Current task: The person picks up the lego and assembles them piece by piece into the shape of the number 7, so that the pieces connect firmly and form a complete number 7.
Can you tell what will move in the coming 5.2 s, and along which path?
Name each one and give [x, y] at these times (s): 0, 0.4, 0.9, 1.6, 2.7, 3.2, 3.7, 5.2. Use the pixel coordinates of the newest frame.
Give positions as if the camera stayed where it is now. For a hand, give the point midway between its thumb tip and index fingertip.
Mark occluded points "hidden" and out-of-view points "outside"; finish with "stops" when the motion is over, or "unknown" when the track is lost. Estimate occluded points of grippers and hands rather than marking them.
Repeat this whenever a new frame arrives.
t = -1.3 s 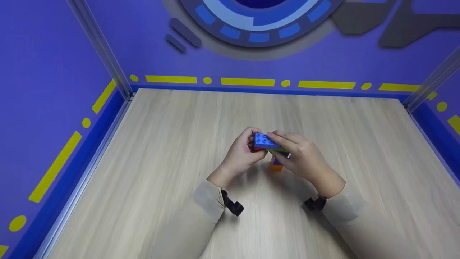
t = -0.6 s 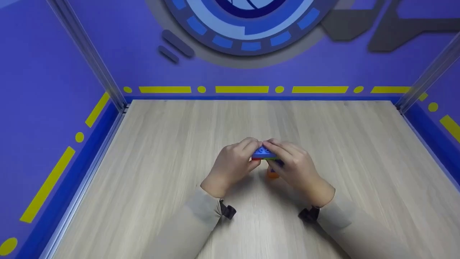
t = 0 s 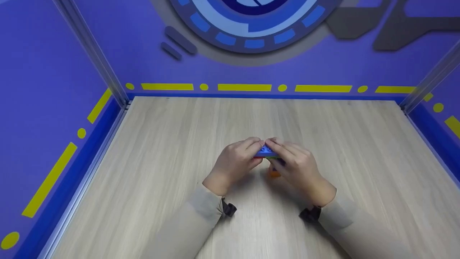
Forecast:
small orange lego brick: hidden hidden hidden hidden hidden [266, 137] [280, 134] [285, 149]
right hand: [270, 152] [269, 152] [269, 152] [270, 133] unknown

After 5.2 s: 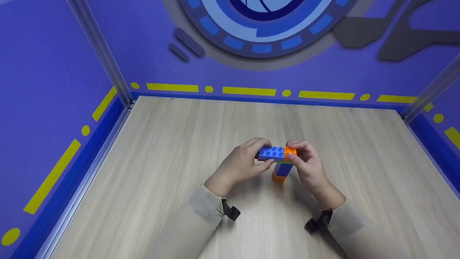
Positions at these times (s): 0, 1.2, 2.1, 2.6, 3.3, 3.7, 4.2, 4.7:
multicolored lego assembly: [279, 161] [279, 161] [280, 161] [279, 161] [280, 155] [279, 152] [277, 148] [276, 145]
small orange lego brick: [290, 153] [290, 153] [290, 154] [290, 153] [288, 144] [286, 140] [283, 134] [279, 131]
left hand: [274, 157] [276, 156] [276, 156] [274, 156] [268, 151] [266, 146] [262, 139] [259, 135]
right hand: [291, 153] [291, 152] [291, 152] [291, 153] [291, 144] [291, 142] [289, 137] [286, 138]

